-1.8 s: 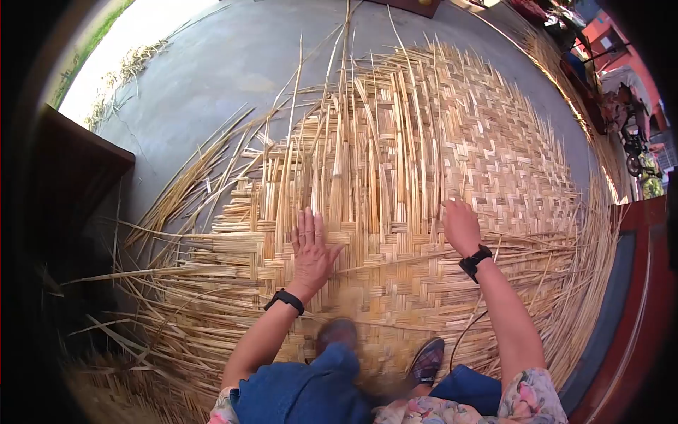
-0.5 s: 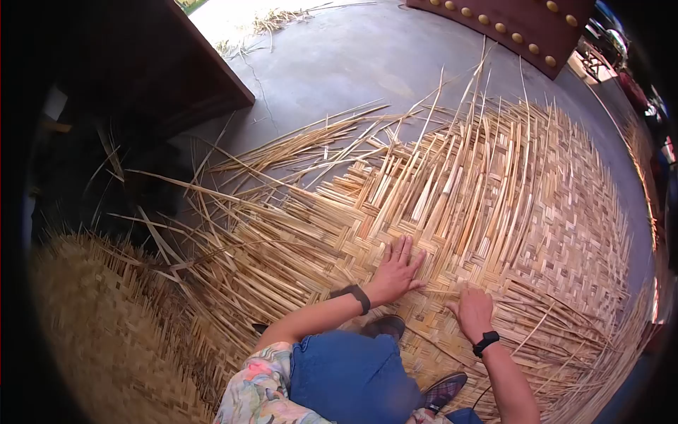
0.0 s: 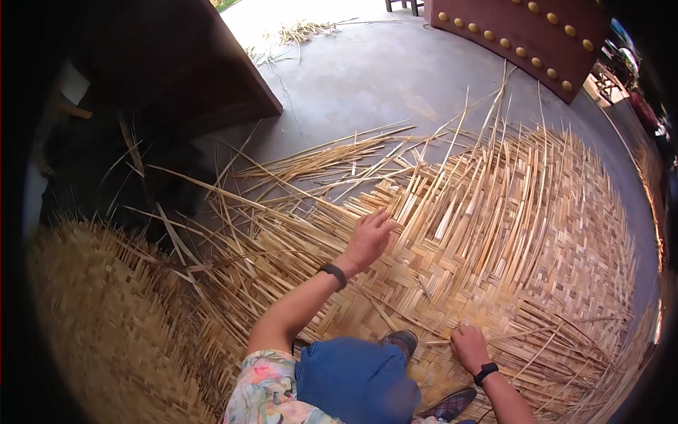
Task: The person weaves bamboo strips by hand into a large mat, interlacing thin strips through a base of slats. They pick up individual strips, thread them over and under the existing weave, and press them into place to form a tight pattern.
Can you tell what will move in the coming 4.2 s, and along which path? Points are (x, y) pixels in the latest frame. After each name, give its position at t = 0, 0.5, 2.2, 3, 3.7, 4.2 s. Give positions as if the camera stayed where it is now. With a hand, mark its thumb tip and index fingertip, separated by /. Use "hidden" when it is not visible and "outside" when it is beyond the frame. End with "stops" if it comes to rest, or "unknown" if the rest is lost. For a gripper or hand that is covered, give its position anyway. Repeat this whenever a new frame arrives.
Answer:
small bunch of long bamboo strips: hidden hidden hidden (492, 322) (458, 361) (458, 361)
left hand: (389, 235)/(395, 222) (335, 181)/(325, 135) unknown

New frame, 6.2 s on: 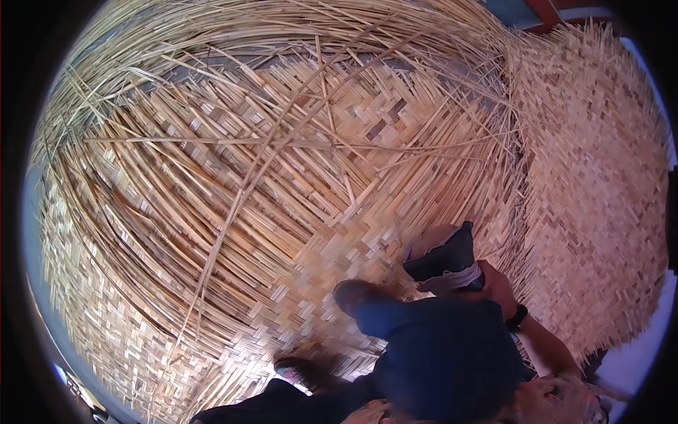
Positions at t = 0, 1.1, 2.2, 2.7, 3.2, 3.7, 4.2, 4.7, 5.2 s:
small bunch of long bamboo strips: (249, 185) (249, 185) (228, 311) (288, 359) (300, 315) (330, 318) stops
left hand: (197, 422)/(195, 415) outside outside/(436, 417) unknown
right hand: (457, 303)/(468, 276) (314, 159)/(277, 98) (569, 348)/(583, 335) (554, 361)/(560, 353) (390, 276)/(383, 265) (358, 175)/(351, 167) (418, 211)/(419, 206) (413, 185)/(404, 178) (366, 128)/(354, 123)

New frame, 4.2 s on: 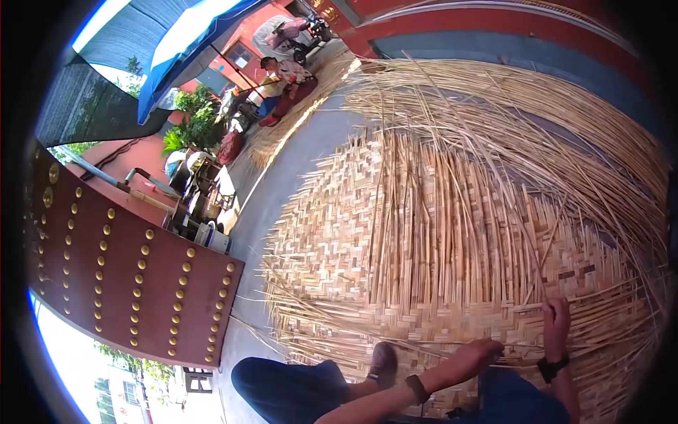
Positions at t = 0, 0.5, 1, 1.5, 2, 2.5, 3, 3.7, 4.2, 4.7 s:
left hand: (494, 362)/(501, 353) (480, 351)/(484, 345) (458, 348)/(462, 339) (456, 372)/(455, 371) (422, 324)/(423, 319) (439, 322)/(430, 296) (391, 303)/(387, 288) (356, 297)/(356, 301) (353, 299)/(354, 301) (346, 299)/(342, 300)
right hand: (544, 308)/(546, 307) (556, 310)/(554, 302) (557, 261)/(552, 254) (525, 344)/(525, 339) (511, 302)/(509, 300) (605, 277)/(601, 268) (517, 294)/(515, 291) stops

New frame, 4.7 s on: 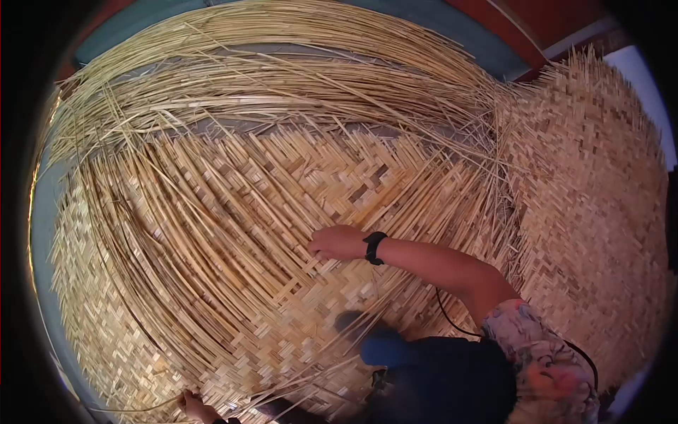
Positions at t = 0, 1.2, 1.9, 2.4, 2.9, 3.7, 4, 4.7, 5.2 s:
thin bamboo strip: hidden hidden (376, 218) (231, 240) hidden hidden hidden hidden hidden
pale flat bamboo strip: hidden hidden (424, 174) (293, 171) (298, 187) hidden hidden hidden hidden
left hand: (182, 388)/(182, 392) (277, 348)/(242, 334) (315, 311)/(293, 278) (299, 236)/(316, 239) (261, 262)/(265, 258) (255, 310)/(240, 287) unknown
right hand: (320, 258)/(321, 255) (320, 266)/(327, 258) (371, 214)/(367, 208) (331, 231)/(329, 221) (385, 209)/(381, 202) (361, 235)/(354, 232) (355, 235)/(356, 229) (352, 225)/(351, 221) (334, 201)/(317, 196)

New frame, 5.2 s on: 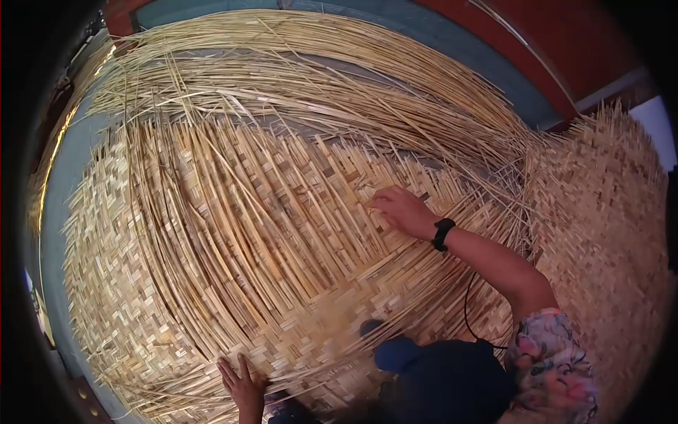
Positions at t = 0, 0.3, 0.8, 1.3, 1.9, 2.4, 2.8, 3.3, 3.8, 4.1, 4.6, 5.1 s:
thicker bunch of long bamboo strips: (350, 117) (350, 117) (350, 117) hidden outside (302, 329) (271, 356) (233, 376) stops
wide flat bamboo strip: hidden hidden hidden hidden hidden hidden hidden (262, 375) (258, 384) (274, 374) (254, 380) (240, 381)
left hand: (263, 378)/(238, 356) (260, 402)/(248, 388) (240, 422)/(220, 407) unknown
right hand: (388, 214)/(375, 207) (443, 163)/(451, 139) (468, 136)/(470, 129) unknown

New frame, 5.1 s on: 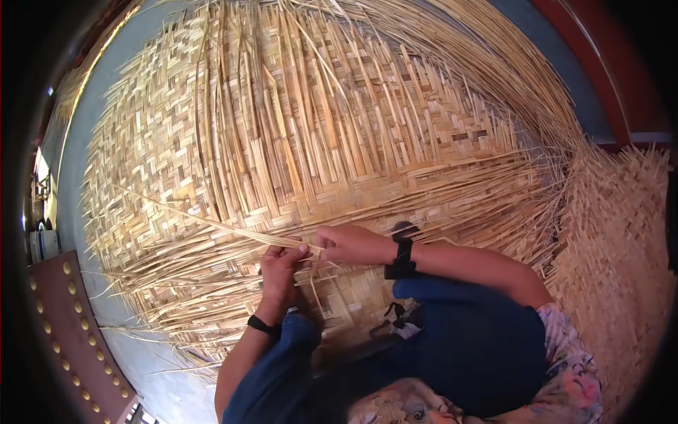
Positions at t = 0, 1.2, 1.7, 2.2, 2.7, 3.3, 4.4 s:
wide flat bamboo strip: (254, 235) (175, 252) (221, 85) (209, 33) hidden hidden (251, 81)
left hand: (303, 246)/(300, 241) (210, 231)/(223, 223) (205, 204)/(199, 191) (226, 192)/(228, 173) (146, 307)/(125, 296) (136, 360)/(138, 361) (224, 164)/(219, 160)
right hand: (324, 254)/(330, 247) (260, 222)/(266, 214) (289, 201)/(286, 199) (248, 109)/(224, 119) unknown

